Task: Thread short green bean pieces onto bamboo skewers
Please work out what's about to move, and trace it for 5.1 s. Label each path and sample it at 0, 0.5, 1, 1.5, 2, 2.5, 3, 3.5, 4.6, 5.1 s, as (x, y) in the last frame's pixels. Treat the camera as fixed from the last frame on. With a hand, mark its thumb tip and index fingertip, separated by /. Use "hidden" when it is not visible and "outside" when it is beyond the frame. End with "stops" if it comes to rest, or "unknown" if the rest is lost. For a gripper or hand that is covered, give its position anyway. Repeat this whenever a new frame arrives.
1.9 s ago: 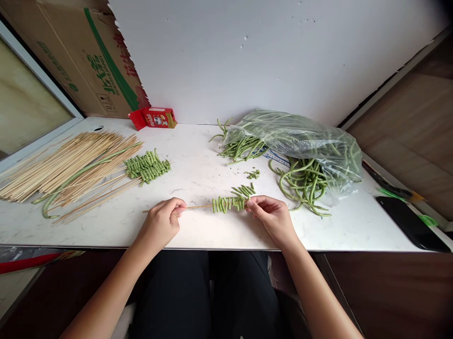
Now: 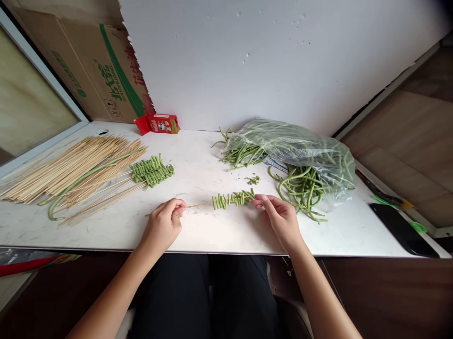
short green bean piece: hidden (254, 193) (253, 194) (254, 194) (254, 196) (254, 195) (253, 195) (253, 195) (250, 206) (249, 208)
right hand: (260, 198)/(254, 199) (255, 195)/(253, 190) (261, 196)/(255, 198) (257, 199)/(252, 195) (256, 199)/(252, 198) (255, 201)/(251, 199) (254, 203)/(252, 198) (254, 203)/(253, 201) (250, 207)/(250, 206) (249, 209)/(249, 207)

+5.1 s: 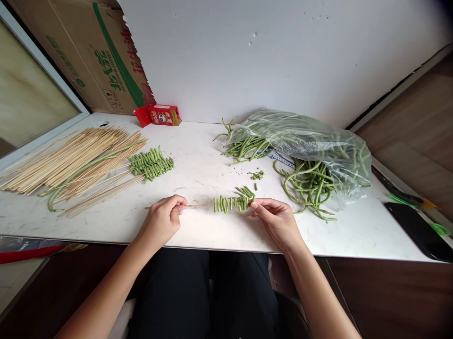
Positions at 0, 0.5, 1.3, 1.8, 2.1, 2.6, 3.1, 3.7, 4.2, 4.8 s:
bamboo skewer with green bean pieces: (211, 204) (211, 206) (212, 207) (208, 194) (207, 193) (210, 198) (214, 201) (214, 202) (214, 206) (213, 201)
short green bean piece: (256, 186) (256, 186) (256, 186) (256, 186) (255, 186) (259, 189) (259, 196) (256, 198) (254, 202) (253, 197)
left hand: (174, 209)/(185, 207) (174, 209)/(185, 208) (175, 210)/(186, 209) (174, 202)/(181, 201) (174, 201)/(181, 200) (179, 202)/(184, 202) stops
right hand: (252, 205)/(252, 203) (251, 206)/(251, 205) (251, 206)/(251, 207) (260, 194)/(256, 192) (257, 186)/(258, 189) (260, 191)/(256, 187) (262, 196)/(257, 195) (259, 199)/(253, 198) (253, 202)/(251, 206) (267, 194)/(254, 197)

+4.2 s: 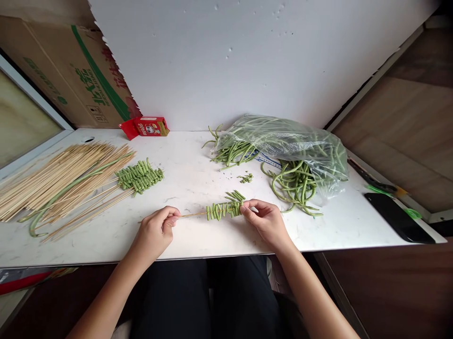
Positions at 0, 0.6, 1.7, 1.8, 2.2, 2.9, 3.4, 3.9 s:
bamboo skewer with green bean pieces: (205, 214) (203, 208) (123, 191) (124, 192) (124, 193) (121, 192) hidden hidden
left hand: (170, 218)/(177, 217) (171, 215)/(176, 215) (94, 198)/(102, 199) (96, 199)/(104, 199) (99, 201)/(106, 201) (111, 198)/(111, 197) (129, 173)/(129, 172) (139, 167)/(140, 167)
right hand: (241, 206)/(241, 209) (253, 197)/(243, 200) (251, 199)/(244, 202) unknown

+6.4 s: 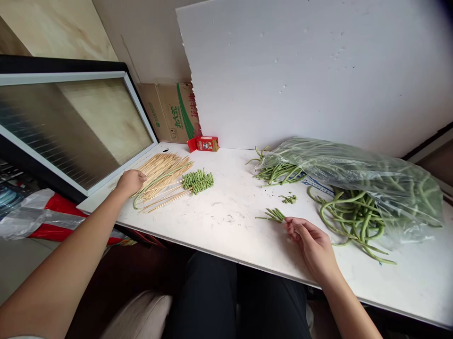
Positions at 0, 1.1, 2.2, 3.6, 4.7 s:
bare bamboo skewer: hidden (296, 220) (304, 221) (304, 221) (241, 205)
left hand: (144, 183)/(145, 180) (248, 236)/(250, 239) (209, 185)/(213, 181) (207, 183)/(211, 179) (214, 215)/(220, 216)
right hand: (293, 220)/(286, 221) (275, 225)/(264, 232) (285, 220)/(274, 227) (284, 222)/(275, 228) (286, 226)/(289, 223)

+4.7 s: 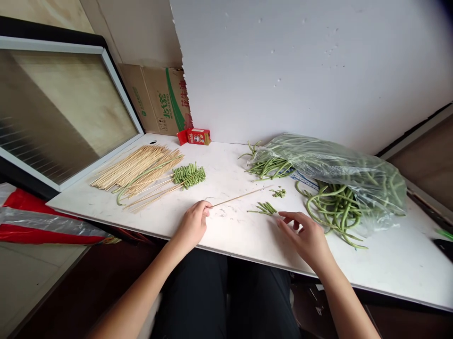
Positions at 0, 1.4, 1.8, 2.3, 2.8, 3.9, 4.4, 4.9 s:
bare bamboo skewer: (234, 199) (241, 212) (241, 215) (242, 216) (243, 212) (211, 226) (210, 173) (245, 210)
short green bean piece: hidden (298, 210) (292, 211) (292, 211) (293, 210) (278, 214) (288, 209) (297, 211)
left hand: (206, 210)/(213, 210) (211, 218)/(214, 217) (211, 220)/(215, 219) (212, 220)/(215, 219) (211, 219)/(214, 216) (199, 191)/(192, 187) (218, 185)/(215, 183) (220, 216)/(220, 217)
right hand: (277, 219)/(279, 215) (299, 212)/(290, 211) (296, 214)/(289, 212) (295, 214)/(289, 210) (294, 214)/(290, 209) (282, 215)/(275, 215) (294, 212)/(286, 211) (301, 212)/(294, 211)

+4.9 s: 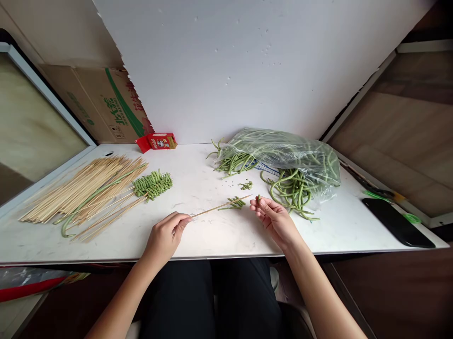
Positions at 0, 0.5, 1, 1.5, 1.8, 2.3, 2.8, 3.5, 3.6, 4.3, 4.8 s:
bare bamboo skewer: (214, 209) (217, 215) (217, 216) (217, 216) (217, 216) (217, 217) (216, 217) (216, 215) (216, 216) stops
short green bean piece: (258, 200) (255, 200) (254, 201) (253, 201) (252, 202) (251, 203) (250, 203) (249, 202) (249, 201) (247, 205) (239, 210)
left hand: (187, 221)/(189, 222) (190, 225)/(192, 229) stops
right hand: (260, 201)/(256, 200) (257, 203)/(253, 201) (257, 202)/(252, 202) (255, 202)/(252, 202) (255, 202)/(251, 203) (253, 204)/(250, 204) (251, 205)/(249, 205) (257, 202)/(250, 202) (257, 201)/(250, 202) (248, 205)/(248, 207) (240, 209)/(240, 215)

